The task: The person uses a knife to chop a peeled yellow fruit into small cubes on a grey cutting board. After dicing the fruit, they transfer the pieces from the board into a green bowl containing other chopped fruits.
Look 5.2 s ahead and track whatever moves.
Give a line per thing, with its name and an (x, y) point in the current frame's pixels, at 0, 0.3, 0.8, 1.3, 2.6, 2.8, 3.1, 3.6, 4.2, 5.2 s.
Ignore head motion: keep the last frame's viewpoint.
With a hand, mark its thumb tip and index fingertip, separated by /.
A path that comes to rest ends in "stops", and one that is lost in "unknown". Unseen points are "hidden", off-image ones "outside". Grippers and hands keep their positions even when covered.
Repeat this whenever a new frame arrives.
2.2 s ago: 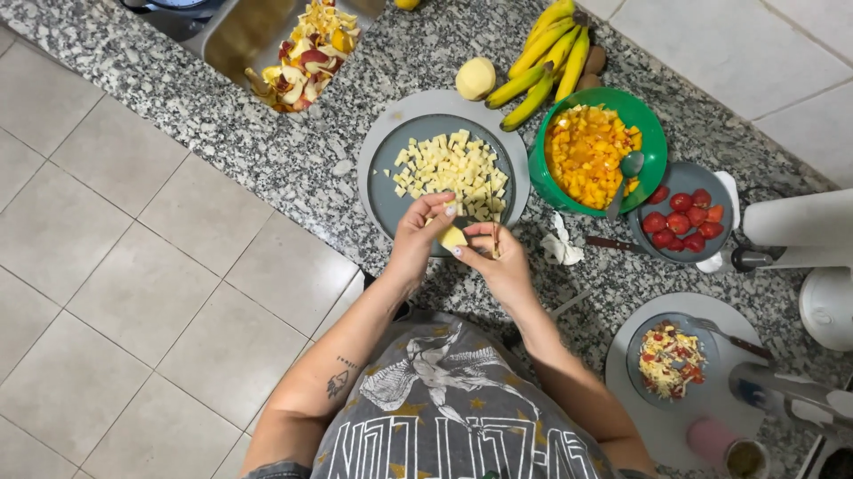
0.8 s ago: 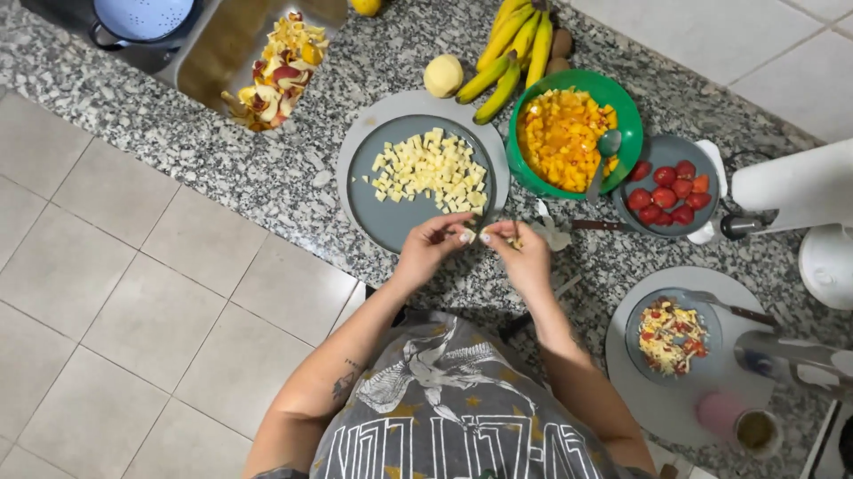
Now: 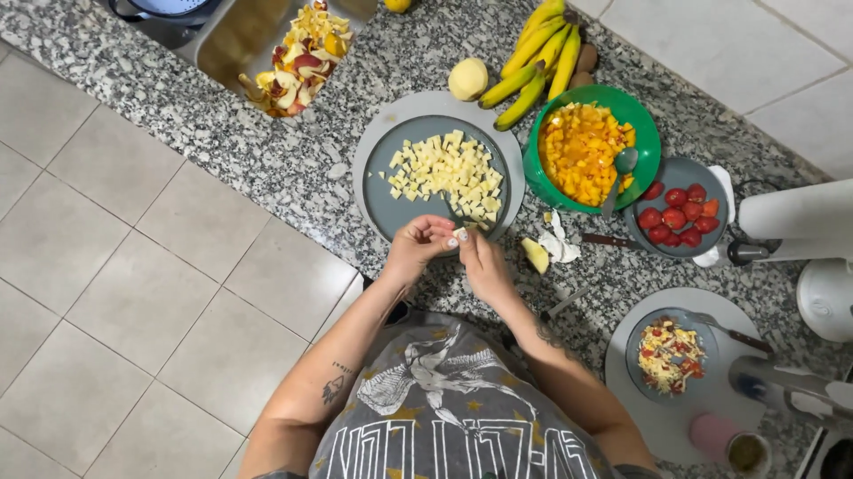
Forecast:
dark grey round plate: (436, 185) (436, 185) (436, 185) (437, 183) (549, 160) (551, 162) (541, 161) (550, 170) (550, 170) (559, 171)
yellow-handled knife: (457, 221) (442, 208) (460, 187) (572, 250) (664, 220) (663, 210) (666, 192) (636, 183) (681, 191) (655, 151)
metal spoon: (620, 176) (620, 176) (620, 176) (620, 176) (624, 208) (631, 197) (645, 182) (602, 171) (649, 179) (617, 145)
pile of diced pale yellow fruit: (445, 172) (445, 172) (445, 172) (445, 172) (562, 140) (566, 141) (554, 140) (557, 146) (540, 145) (531, 150)
left hand: (461, 243)/(454, 220) (442, 223)/(435, 205) (393, 207)/(388, 190) (374, 209)/(363, 201) (513, 203)/(510, 182) (516, 202)/(514, 181) (507, 203)/(504, 183) (520, 209)/(520, 187) (519, 204)/(519, 183) (526, 205)/(527, 183)
right hand: (465, 230)/(459, 256) (441, 207)/(433, 235) (475, 188)/(462, 222) (565, 268)/(579, 256) (648, 235)/(655, 226) (649, 223)/(656, 218) (658, 203)/(668, 209) (614, 202)/(618, 199) (662, 212)/(669, 207) (627, 171)/(632, 174)

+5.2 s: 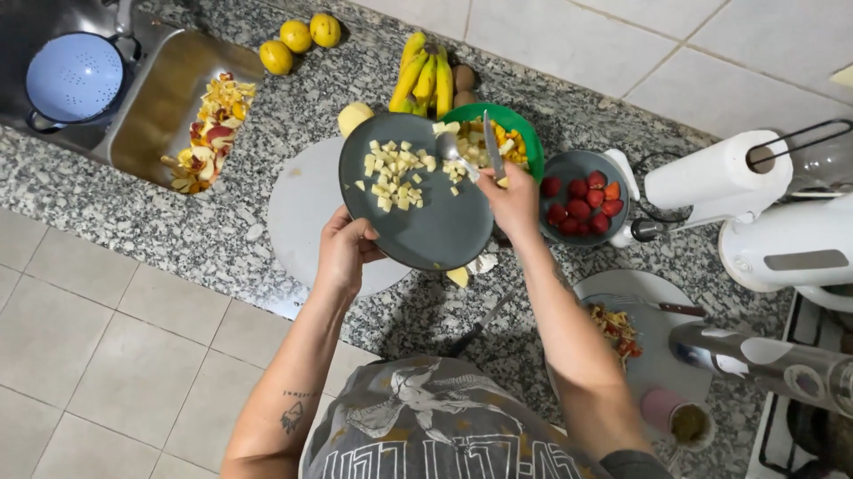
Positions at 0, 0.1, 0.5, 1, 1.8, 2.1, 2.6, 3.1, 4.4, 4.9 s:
dark grey round plate: (417, 190) (409, 187) (427, 190) (422, 192) (423, 188) (414, 190) (415, 189) (410, 192) (404, 188) (394, 187)
yellow-handled knife: (494, 154) (504, 162) (455, 181) (491, 172) (436, 217) (469, 191) (447, 232) (500, 179) (486, 186) (497, 180)
metal spoon: (458, 157) (473, 164) (415, 171) (471, 165) (390, 197) (449, 179) (411, 214) (481, 174) (466, 178) (470, 176)
pile of diced pale yellow fruit: (405, 172) (400, 171) (417, 178) (427, 182) (457, 173) (472, 167) (482, 170) (482, 159) stops
left hand: (374, 234)/(374, 213) (368, 232)/(366, 211) (383, 230)/(384, 209) (380, 230)/(382, 209) (382, 227)/(385, 207) (374, 228)/(377, 207) (372, 227)/(376, 208) (363, 230)/(367, 210) (359, 229)/(362, 208) (348, 230)/(349, 211)
right hand: (475, 178)/(482, 179) (489, 186)/(497, 184) (436, 197)/(444, 198) (482, 186)/(496, 192) (414, 223)/(433, 232) (464, 203)/(480, 208) (445, 237)/(459, 242) (499, 191)/(510, 198) (483, 199)/(495, 201) (489, 199)/(505, 202)

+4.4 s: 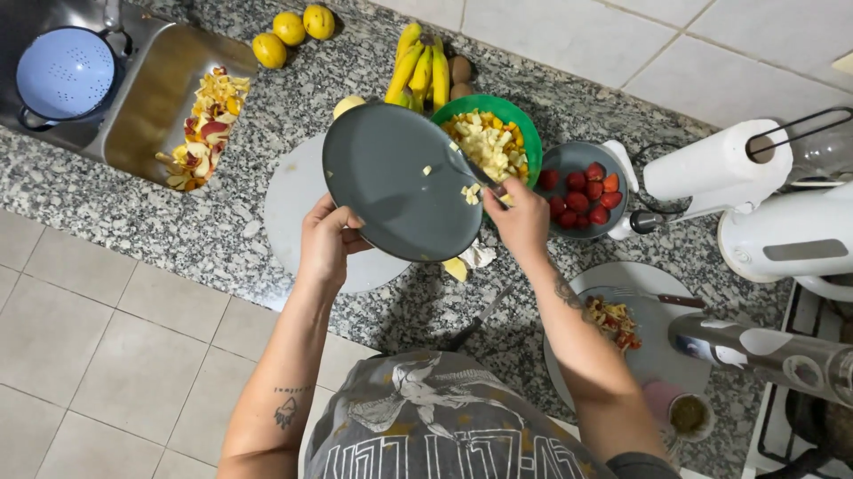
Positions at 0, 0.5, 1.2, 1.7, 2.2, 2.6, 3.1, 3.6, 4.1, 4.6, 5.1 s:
dark grey round plate: (403, 182) (392, 181) (371, 193) (304, 252) (331, 232) (324, 225) stops
yellow-handled knife: (485, 180) (496, 174) (516, 172) (519, 141) (535, 128) (475, 145) (460, 146) (516, 158) (503, 159) (491, 159) (496, 117)
metal spoon: (465, 172) (469, 170) (492, 168) (509, 150) (511, 138) (463, 152) (437, 159) (483, 173) (509, 135) (481, 170) (480, 134)
pile of diced pale yellow fruit: (486, 148) (483, 151) (476, 154) (476, 154) (476, 154) (462, 157) (463, 152) (462, 156) (472, 156) (461, 156) (463, 158)
left hand: (357, 223)/(360, 202) (346, 225)/(347, 205) (327, 242)/(329, 218) (267, 307)/(264, 291) (289, 272)/(281, 257) (290, 250)/(258, 236) (281, 252)/(259, 233) (286, 263)/(268, 241) (310, 276)/(312, 261) (312, 279)/(316, 267) (307, 284)/(310, 273)
right hand: (482, 193)/(494, 195) (488, 193)/(504, 196) (510, 191)/(522, 194) (520, 164)/(532, 165) (526, 154)/(539, 159) (472, 170)/(487, 173) (454, 168)/(465, 172) (512, 185)/(515, 177) (516, 140)/(521, 140) (492, 185)/(505, 182) (482, 143)/(488, 136)

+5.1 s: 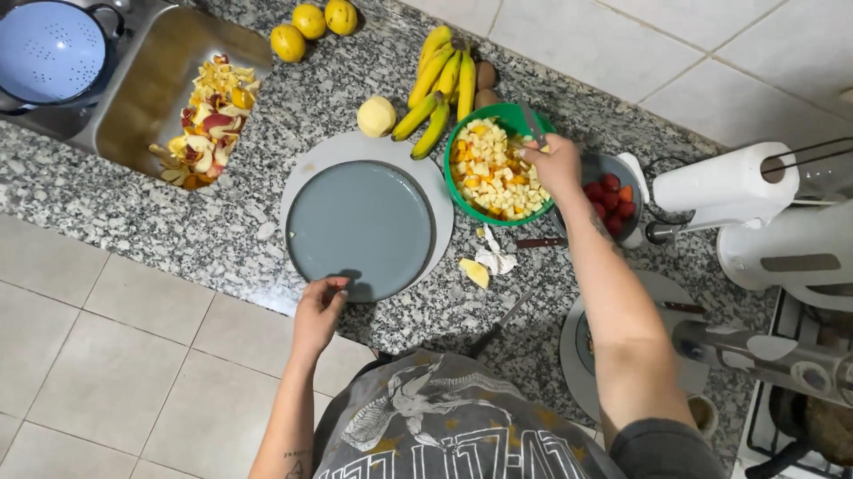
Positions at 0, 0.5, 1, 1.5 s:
yellow-handled knife: (536, 130) (540, 143) (544, 157) (531, 168)
metal spoon: (518, 146) (548, 182) (517, 174) (523, 168)
left hand: (342, 294)/(344, 282) (357, 293)/(358, 281) (347, 296)/(349, 286) (369, 226)/(366, 213)
right hand: (521, 155)/(525, 149) (574, 196)/(579, 192) (540, 180)/(543, 173) (538, 184)/(543, 178)

